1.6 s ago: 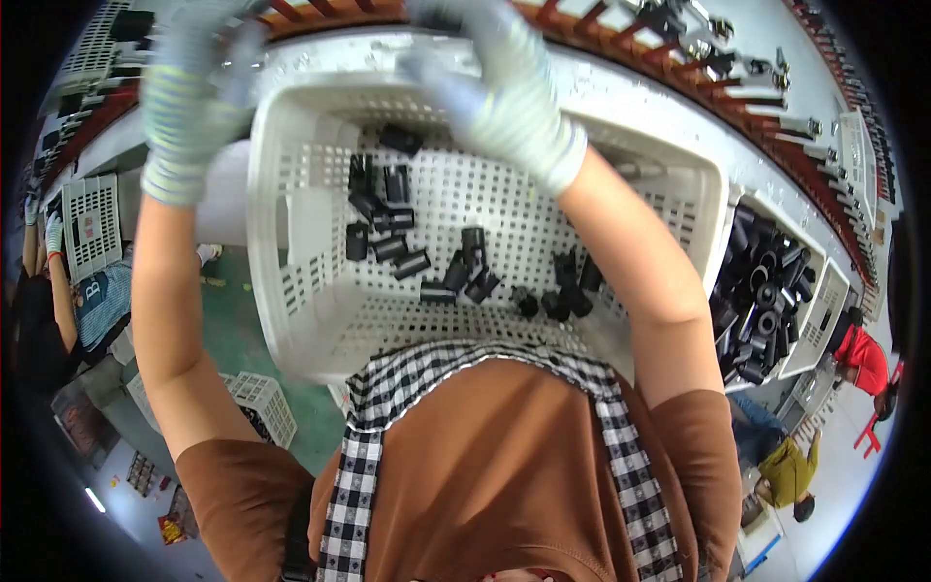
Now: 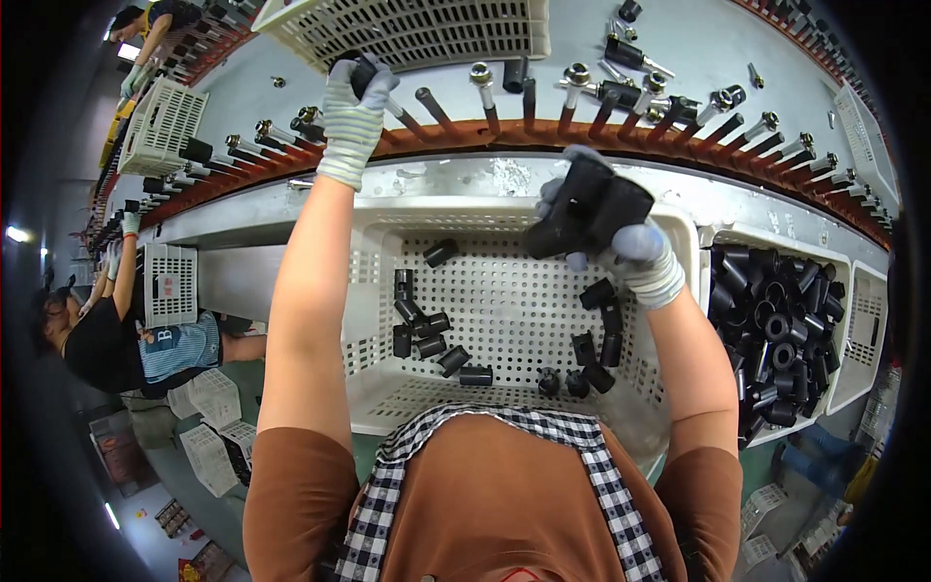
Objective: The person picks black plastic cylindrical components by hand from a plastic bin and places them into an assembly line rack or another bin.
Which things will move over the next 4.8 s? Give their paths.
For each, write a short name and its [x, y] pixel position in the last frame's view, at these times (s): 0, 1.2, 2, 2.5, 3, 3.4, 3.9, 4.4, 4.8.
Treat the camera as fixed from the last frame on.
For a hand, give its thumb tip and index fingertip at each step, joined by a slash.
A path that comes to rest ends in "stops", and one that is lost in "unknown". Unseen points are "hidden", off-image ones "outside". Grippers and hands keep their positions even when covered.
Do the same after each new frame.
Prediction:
black plastic cylinder: [361, 73] [310, 93] [182, 168] [182, 168] [182, 168] [182, 168] [182, 168] [182, 168] hidden
black plastic cylinder: [579, 196] [583, 175] [306, 144] [298, 89] [259, 119] [248, 126] [220, 146] stops
black plastic cylinder: [618, 214] [620, 193] [505, 166] [595, 104] [409, 83] hidden hidden hidden hidden
black plastic cylinder: [439, 252] [439, 252] [439, 252] [439, 252] [439, 252] [439, 252] [442, 246] [432, 58] [353, 78]
black plastic cylinder: [596, 294] [596, 294] [596, 294] [596, 294] [596, 294] [596, 294] [583, 302] [491, 248] [599, 71]
left hand: [389, 73]/[374, 74] [337, 87]/[322, 85] [396, 153]/[388, 110] [284, 69]/[303, 69] [230, 97]/[247, 99] [269, 145]/[242, 148] [449, 263]/[454, 258] [458, 77]/[456, 69] [369, 79]/[349, 75]
right hand: [627, 243]/[567, 157] [645, 209]/[598, 135] [539, 143]/[526, 135] [631, 87]/[621, 71] [460, 44]/[477, 32] [370, 116]/[368, 88] [584, 316]/[587, 290] [507, 269]/[517, 220] [639, 68]/[648, 45]

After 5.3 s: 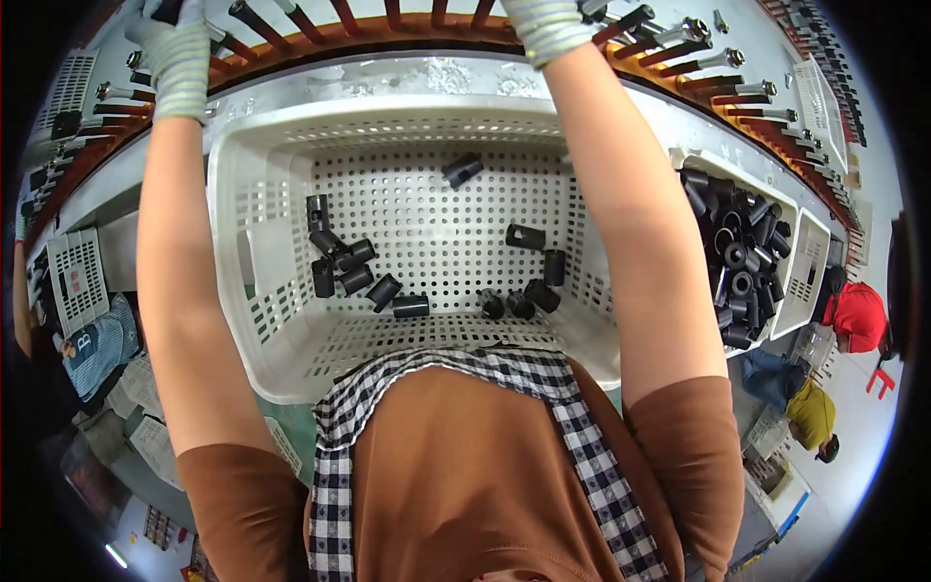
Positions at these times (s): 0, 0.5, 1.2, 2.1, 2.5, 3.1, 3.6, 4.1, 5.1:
black plastic cylinder: [164, 9] [104, 77] [104, 77] hidden hidden hidden hidden hidden hidden
black plastic cylinder: [463, 170] [440, 153] [461, 170] outside outside [59, 137] stops
black plastic cylinder: [317, 211] [330, 192] [370, 140] outside [159, 33] [70, 108] [70, 108] [70, 108] hidden
black plastic cylinder: [525, 236] [525, 236] [525, 236] [525, 236] [525, 236] [555, 163] [542, 163] [454, 194] outside
black plastic cylinder: [412, 306] [412, 306] [412, 306] [412, 306] [412, 306] [412, 306] [412, 306] [416, 182] [158, 30]
left hand: outside/[152, 5] [336, 211]/[329, 194] [374, 130]/[410, 112] outside [143, 28]/[151, 25] [383, 188]/[384, 157] [446, 201]/[441, 161] [436, 199]/[429, 189] [181, 16]/[176, 23]
right hand: outside [456, 179]/[442, 163] [451, 145]/[430, 135] outside outside [527, 191]/[535, 170] [524, 180]/[530, 174] [451, 194]/[452, 161] outside

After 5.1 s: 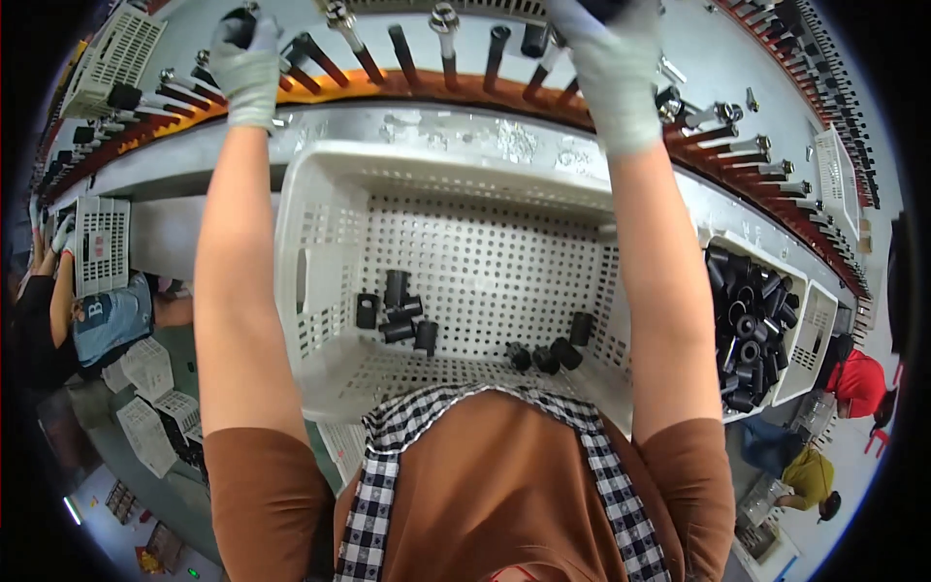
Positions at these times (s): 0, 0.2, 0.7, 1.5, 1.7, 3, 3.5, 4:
black plastic cylinder: [604, 7] outside outside [208, 40] [208, 40] hidden hidden hidden
black plastic cylinder: [237, 29] [229, 33] [200, 47] [104, 115] [104, 115] hidden hidden hidden
black plastic cylinder: [396, 287] [396, 287] [406, 306] [444, 209] [429, 39] hidden [301, 4] [301, 4]
black plastic cylinder: [426, 336] [426, 336] [426, 336] [433, 331] [437, 308] [404, 230] [448, 236] [498, 245]
black plastic cylinder: [397, 332] [397, 332] [397, 332] [397, 332] [397, 332] [379, 200] [449, 236] [592, 19]
left hand: [260, 22]/[254, 27] [239, 48]/[205, 39] [399, 290]/[406, 274] [429, 173]/[443, 189] [414, 5]/[432, 13] [390, 223]/[386, 210] [457, 266]/[455, 199] outside
right hand: [551, 10]/outside outside outside [440, 344]/[431, 336] [441, 325]/[435, 299] [416, 256]/[400, 241] [443, 246]/[442, 229] [482, 218]/[475, 221]

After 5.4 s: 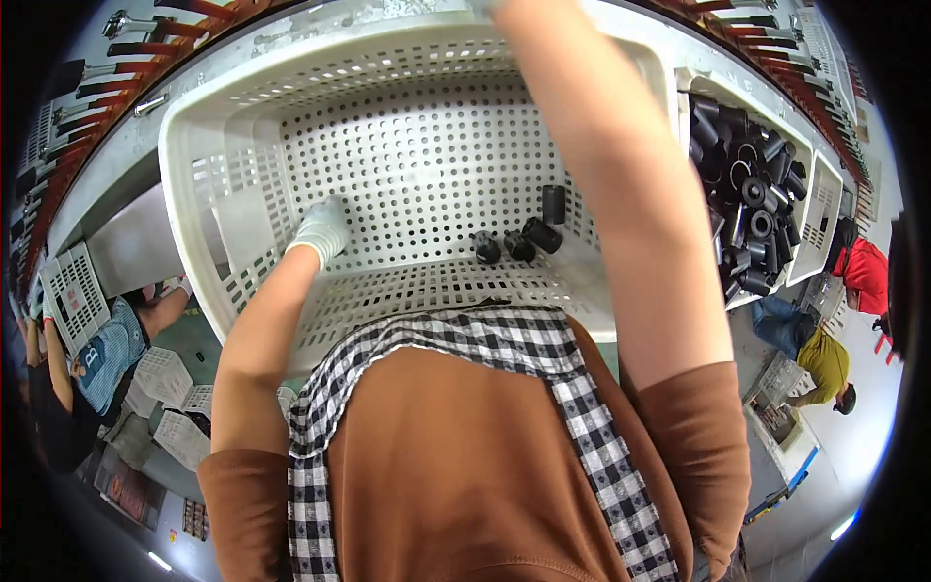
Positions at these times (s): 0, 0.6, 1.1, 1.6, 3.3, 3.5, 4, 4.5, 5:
black plastic cylinder: hidden [394, 195] outside hidden hidden hidden hidden hidden hidden
black plastic cylinder: [486, 247] [483, 241] [428, 249] [402, 248] hidden hidden hidden hidden hidden
black plastic cylinder: [543, 234] [543, 234] [543, 234] [543, 234] [543, 234] [543, 234] [532, 245] [451, 139] [410, 2]
black plastic cylinder: [553, 204] [553, 204] [553, 204] [553, 204] [553, 204] [553, 204] [605, 97] outside outside
left hand: [333, 224]/[328, 205] [397, 183]/[409, 155] outside unknown

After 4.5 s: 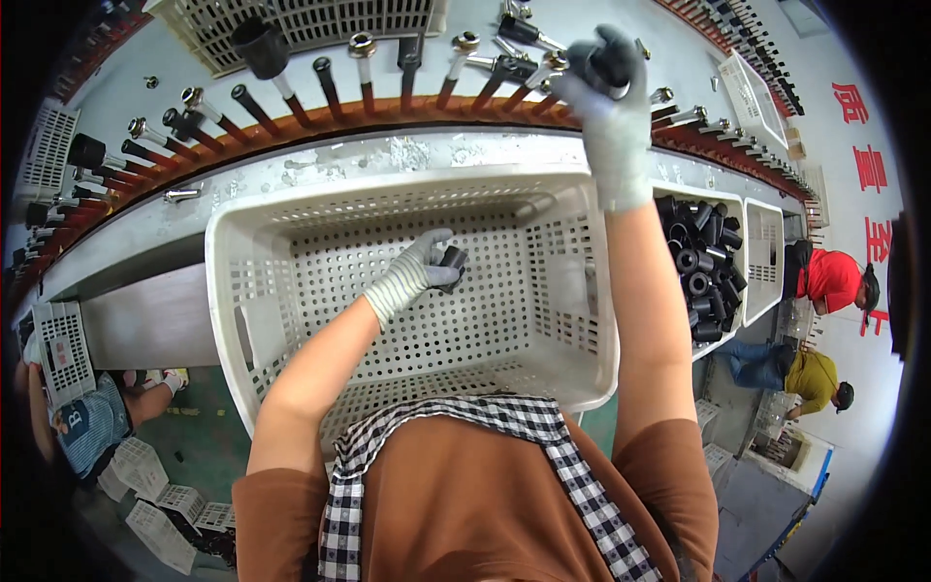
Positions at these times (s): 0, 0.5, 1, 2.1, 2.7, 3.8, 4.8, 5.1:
black plastic cylinder: [449, 268] [459, 185] [537, 261] [359, 16] [406, 46] hidden hidden hidden
black plastic cylinder: [611, 65] [430, 30] [515, 197] [693, 96] [543, 36] hidden hidden hidden
black plastic cylinder: hidden hidden hidden hidden [666, 148] [744, 175] [646, 92] [646, 92]
left hand: [458, 276]/[451, 238] [415, 205]/[388, 156] [454, 233]/[433, 165] [344, 7]/[319, 3] [538, 120]/[530, 92] [563, 48]/[534, 35] [648, 235]/[639, 215] [630, 261]/[622, 248]
right hand: [544, 88]/[576, 44] [389, 51]/[422, 16] [485, 233]/[520, 157] [669, 102]/[660, 84] [653, 170]/[643, 143] [740, 178]/[725, 157] [671, 216]/[664, 210] [675, 214]/[672, 205]

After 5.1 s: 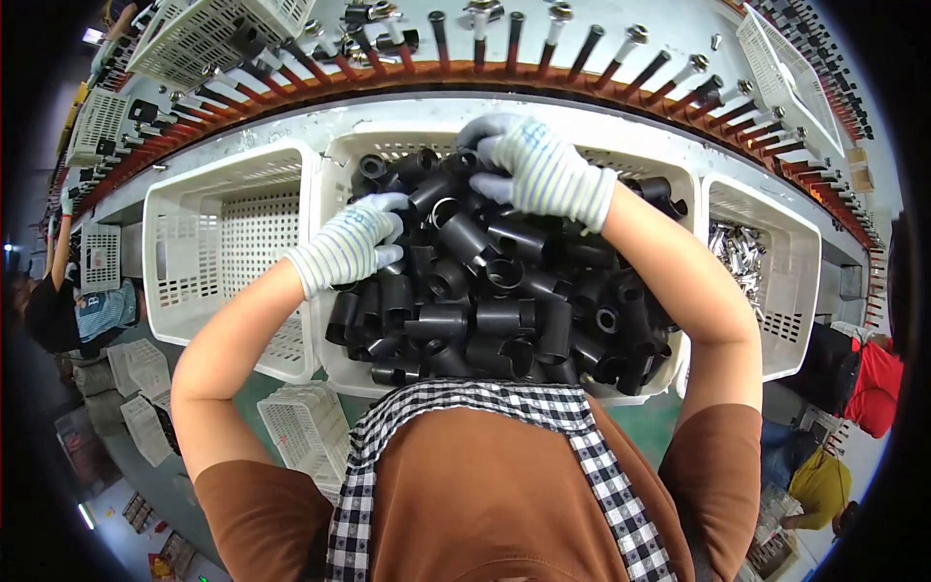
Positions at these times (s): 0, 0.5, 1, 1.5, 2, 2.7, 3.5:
black plastic cylinder: [396, 233] [342, 57] [261, 18] [201, 48] [201, 48] [201, 48] hidden
black plastic cylinder: [465, 163] [411, 180] [622, 8] outside stops
black plastic cylinder: hidden hidden hidden hidden hidden [499, 232] [496, 71]
left hand: [394, 254]/[391, 235] [317, 65]/[313, 46] [282, 12]/[273, 5] [236, 93]/[201, 66] [429, 231]/[449, 185] [486, 259]/[505, 210] [518, 108]/[515, 44]
right hand: [481, 183]/[469, 168] [435, 198]/[433, 192] [627, 8]/[626, 2] outside outside [607, 209]/[611, 176] [581, 280]/[565, 239]

